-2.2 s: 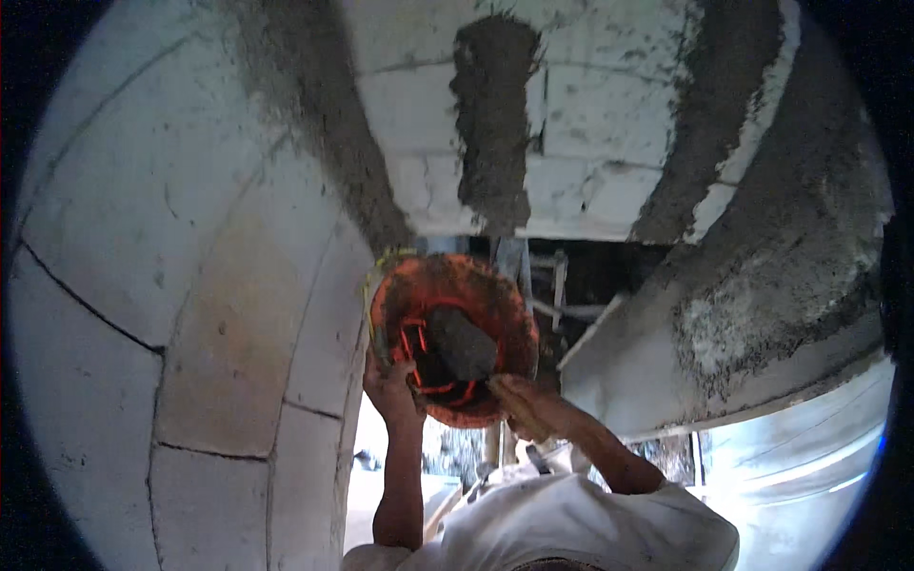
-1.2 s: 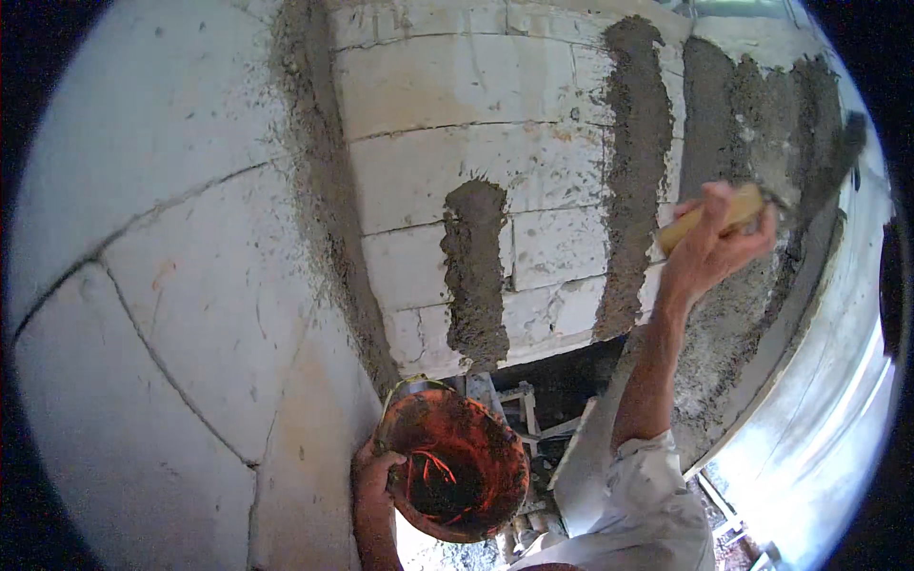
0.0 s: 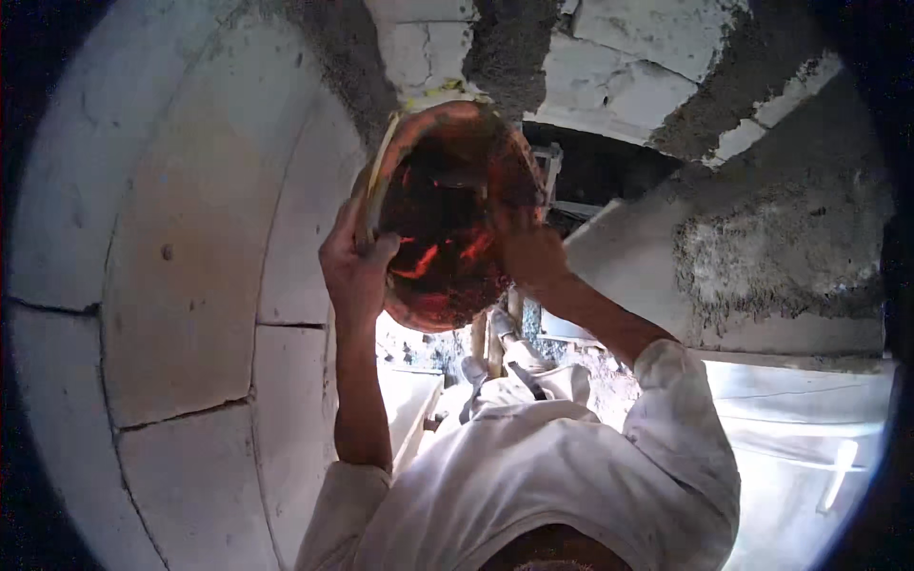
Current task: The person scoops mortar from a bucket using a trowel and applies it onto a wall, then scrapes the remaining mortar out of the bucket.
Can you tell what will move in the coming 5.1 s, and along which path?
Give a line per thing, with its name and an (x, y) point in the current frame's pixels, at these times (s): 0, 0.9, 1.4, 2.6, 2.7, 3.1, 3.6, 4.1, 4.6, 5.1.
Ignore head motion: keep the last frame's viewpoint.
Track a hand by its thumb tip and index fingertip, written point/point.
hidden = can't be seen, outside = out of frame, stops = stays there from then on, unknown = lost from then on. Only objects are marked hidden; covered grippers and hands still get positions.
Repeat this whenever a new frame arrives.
orange plastic bucket: (451, 214) (465, 261) (458, 256) (410, 306) (406, 311) (437, 231) (448, 204) (490, 197) (498, 193) (485, 198)
trowel with wooden handle: (483, 188) (475, 307) (465, 302) (553, 228) (582, 255) (480, 238) (453, 269) (496, 245) (487, 245) (496, 272)
left hand: (387, 244)/(366, 197) (436, 301)/(430, 248) (390, 271)/(370, 223) (350, 279)/(351, 233) (349, 291)/(351, 245) (375, 249)/(357, 200) (424, 249)/(380, 206) (455, 240)/(413, 199) (452, 255)/(431, 219) (435, 257)/(383, 225)
right hand: (497, 239)/(493, 205) (492, 299)/(471, 310) (491, 288)/(456, 307) (533, 272)/(551, 260) (562, 304)/(576, 293) (528, 294)/(521, 250) (472, 296)/(472, 263) (492, 254)/(498, 237) (489, 268)/(487, 254) (523, 326)/(514, 292)

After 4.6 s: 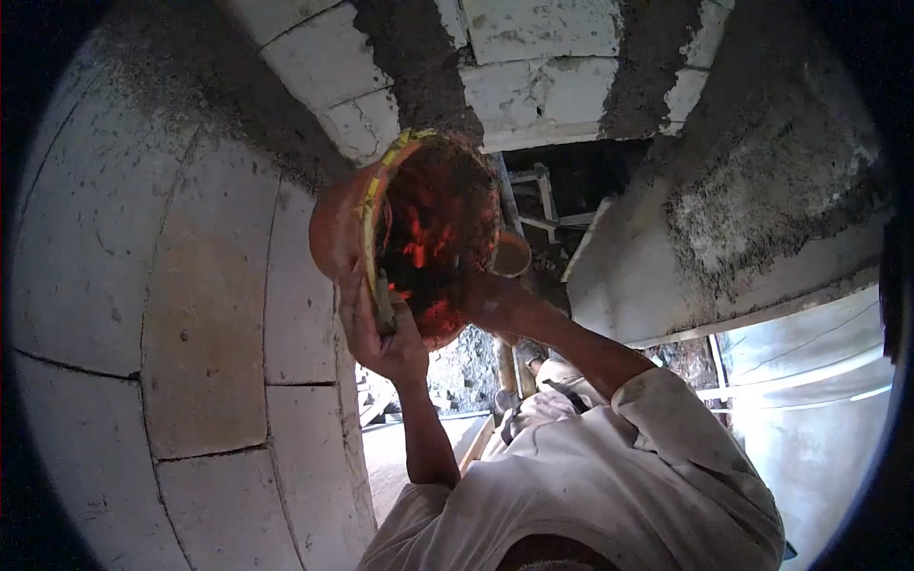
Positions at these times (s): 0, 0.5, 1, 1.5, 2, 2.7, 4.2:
orange plastic bucket: (411, 236) (403, 242) (395, 269) (405, 263) (372, 263) (373, 270) (453, 288)
trowel with wooden handle: (451, 278) (456, 301) (430, 296) (429, 262) (377, 312) (406, 292) (471, 341)
left hand: (389, 297)/(359, 272) (373, 301)/(331, 286) (349, 329)/(315, 309) (353, 327)/(317, 305) (334, 329)/(300, 310) (338, 332)/(303, 316) (405, 326)/(387, 289)
right hand: (458, 298)/(455, 286) (490, 344)/(480, 315) (455, 286)/(447, 246) (463, 275)/(458, 237) (461, 322)/(425, 296) (455, 291)/(430, 264) (487, 320)/(465, 351)

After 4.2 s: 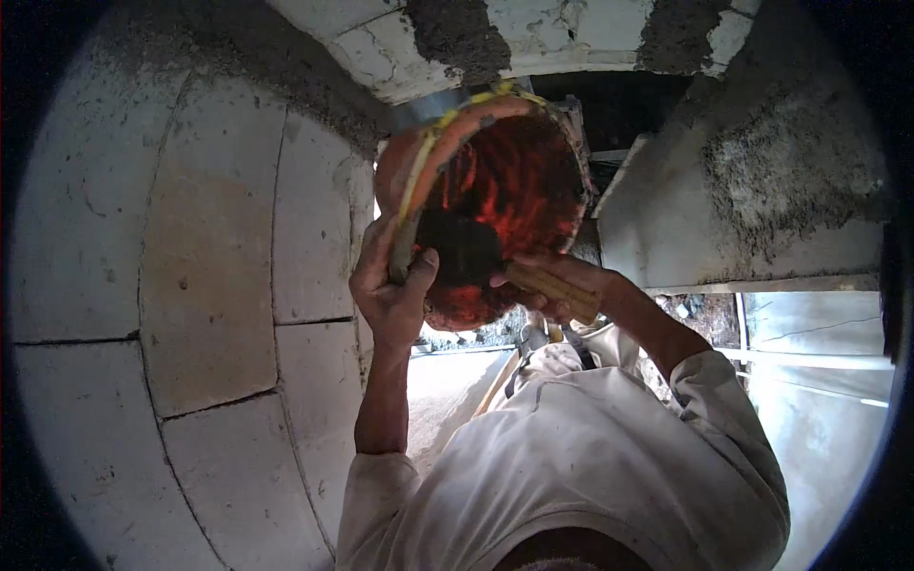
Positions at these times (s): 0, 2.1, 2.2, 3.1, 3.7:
orange plastic bucket: (483, 208) (442, 260) (460, 263) (594, 411) (724, 456)
trowel with wooden handle: (500, 271) hidden hidden (486, 214) hidden
left hand: (425, 251)/(405, 208) (399, 278)/(383, 263) (419, 287)/(401, 275) (637, 442)/(630, 455) (741, 463)/(753, 467)
right hand: (519, 248)/(492, 281) (589, 229)/(588, 221) (572, 209)/(569, 203) (496, 224)/(485, 226) (488, 250)/(479, 251)

